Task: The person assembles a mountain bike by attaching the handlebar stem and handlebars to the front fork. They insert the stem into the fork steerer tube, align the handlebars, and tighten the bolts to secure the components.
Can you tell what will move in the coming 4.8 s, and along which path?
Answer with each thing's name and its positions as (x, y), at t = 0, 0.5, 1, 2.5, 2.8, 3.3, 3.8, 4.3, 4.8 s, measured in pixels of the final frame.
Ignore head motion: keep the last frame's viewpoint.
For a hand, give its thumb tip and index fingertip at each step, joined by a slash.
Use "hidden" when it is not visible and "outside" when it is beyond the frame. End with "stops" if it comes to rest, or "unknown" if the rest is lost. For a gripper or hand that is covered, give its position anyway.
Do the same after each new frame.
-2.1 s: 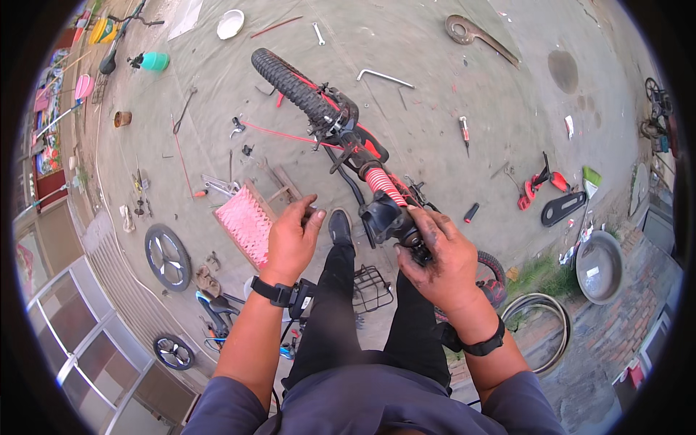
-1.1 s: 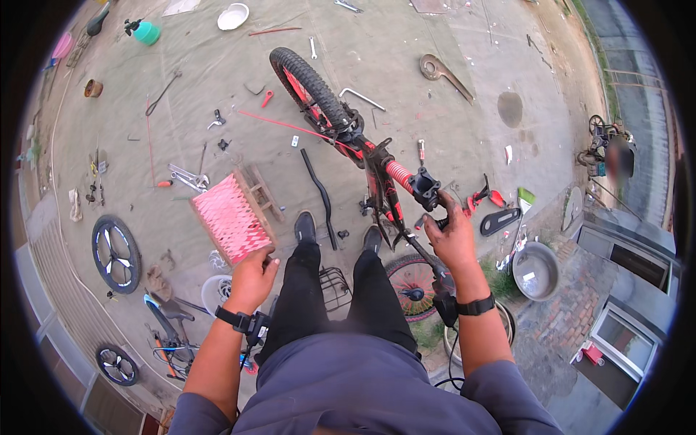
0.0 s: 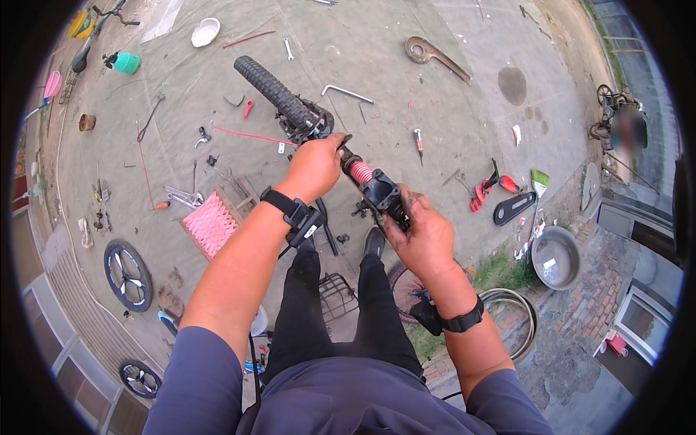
black folding hex key multi-tool: (400, 221) (400, 221) (401, 223) (396, 219) (397, 222) (414, 233) (430, 308) (427, 334) (438, 327)
left hand: (340, 152)/(342, 137) (342, 151)/(345, 138) (344, 151)/(348, 138) (333, 158)/(330, 147) (327, 171)/(318, 151) (294, 240)/(285, 221) (275, 294)/(268, 280) (249, 303)/(244, 291) (238, 308)/(234, 296)
right hand: (389, 218)/(397, 186) (389, 221)/(395, 187) (389, 220)/(395, 185) (384, 220)/(392, 183) (384, 224)/(394, 181) (399, 232)/(411, 189) (415, 282)/(411, 277) (412, 320)/(408, 312) (429, 304)/(429, 301)

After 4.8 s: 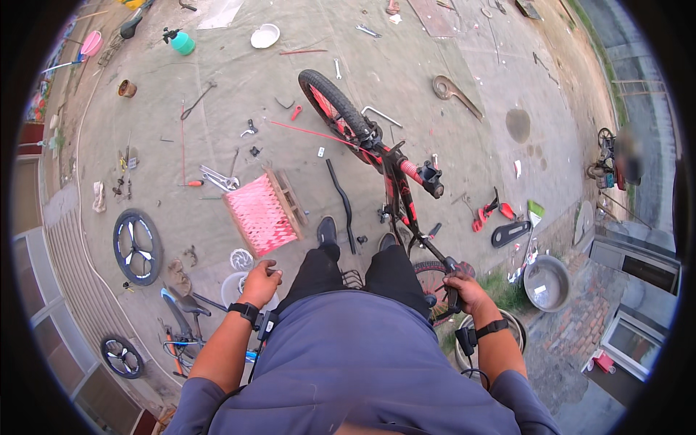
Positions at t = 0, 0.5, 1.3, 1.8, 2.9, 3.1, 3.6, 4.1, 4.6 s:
black folding hex key multi-tool: (451, 299) (453, 288) (454, 271) (452, 264) (412, 312) (399, 322) (367, 321) (313, 325) hidden
left hand: (278, 273)/(274, 264) (274, 274)/(270, 265) (286, 254)/(280, 246) (291, 227)/(284, 221) (283, 224)/(273, 216) (289, 234)/(276, 227) (281, 216)/(268, 212) (263, 179)/(253, 173) (297, 223)/(297, 213)
right hand: (445, 278)/(444, 278) (447, 267)/(446, 269) (446, 251)/(444, 257) (447, 244)/(445, 253) (403, 288)/(400, 297) (383, 299)/(383, 309) (353, 304)/(352, 303) (302, 303)/(300, 307) (312, 303)/(310, 301)

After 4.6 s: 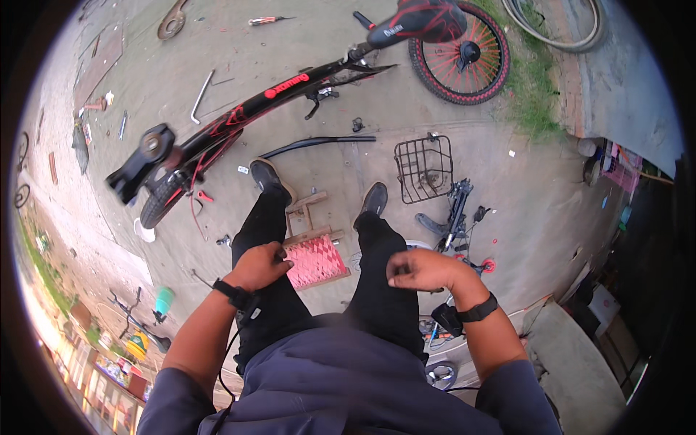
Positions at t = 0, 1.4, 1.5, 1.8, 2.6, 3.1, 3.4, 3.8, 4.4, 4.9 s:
black folding hex key multi-tool: hidden (404, 168) (405, 167) (395, 172) (270, 178) (264, 181) (263, 180) (265, 176) (286, 192) (290, 189)
small metal stem wedge nut: hidden (315, 189) (315, 189) (315, 189) (315, 189) (315, 189) (314, 189) (319, 165) (307, 217) (303, 216)
left hand: (290, 266)/(281, 257) (349, 245)/(339, 244) (349, 239)/(339, 241) (334, 182)/(329, 185) (279, 190)/(276, 174) (273, 194)/(264, 180) (271, 192)/(264, 176) (276, 189)/(272, 175) (301, 215)/(296, 185) (306, 210)/(301, 187)
right hand: (392, 285)/(393, 279) (418, 140)/(403, 134) (419, 138)/(404, 132) (405, 142)/(392, 136) (324, 180)/(322, 172) (320, 207)/(314, 196) (318, 200)/(314, 191) (319, 159)/(321, 153) (318, 208)/(319, 201) (313, 213)/(318, 209)

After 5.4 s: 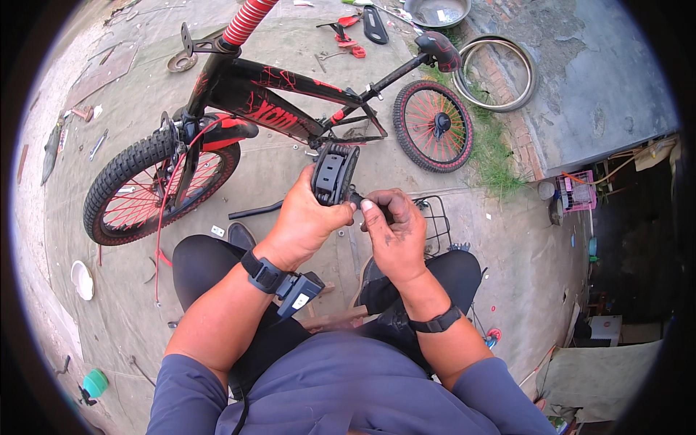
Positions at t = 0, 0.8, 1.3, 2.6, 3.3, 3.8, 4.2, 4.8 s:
black folding hex key multi-tool: (334, 174) (330, 175) (330, 178) (316, 179) (333, 178) (326, 178) (330, 198) (322, 239)
left hand: (354, 206)/(339, 176) (349, 204)/(336, 178) (348, 210)/(337, 182) (331, 203)/(319, 186) (344, 199)/(332, 186) (334, 189)/(325, 185) (335, 210)/(328, 204) (322, 250)/(320, 239)
right hand: (363, 206)/(367, 204) (359, 205)/(356, 201) (355, 208)/(351, 208) (497, 189)/(494, 188) (450, 214)/(443, 211) (445, 215)/(444, 208) (447, 210)/(449, 204) (442, 206)/(444, 201)

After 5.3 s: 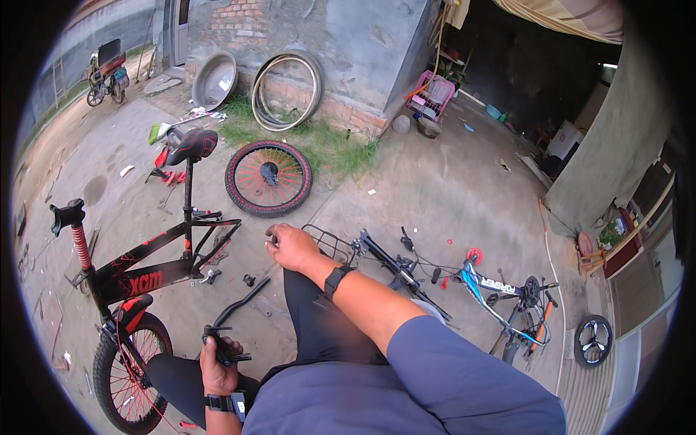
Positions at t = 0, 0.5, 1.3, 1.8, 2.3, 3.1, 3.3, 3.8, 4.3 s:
black folding hex key multi-tool: (221, 346) (210, 358) (203, 362) (205, 358) (204, 358) (204, 358) (204, 358) (204, 359) hidden
left hand: (208, 338)/(215, 337) (185, 347)/(205, 347) (176, 352)/(198, 351) (179, 349)/(200, 348) unknown
right hand: (268, 244)/(270, 236) (240, 255)/(245, 244) (204, 248)/(205, 245) (206, 250)/(205, 246) stops

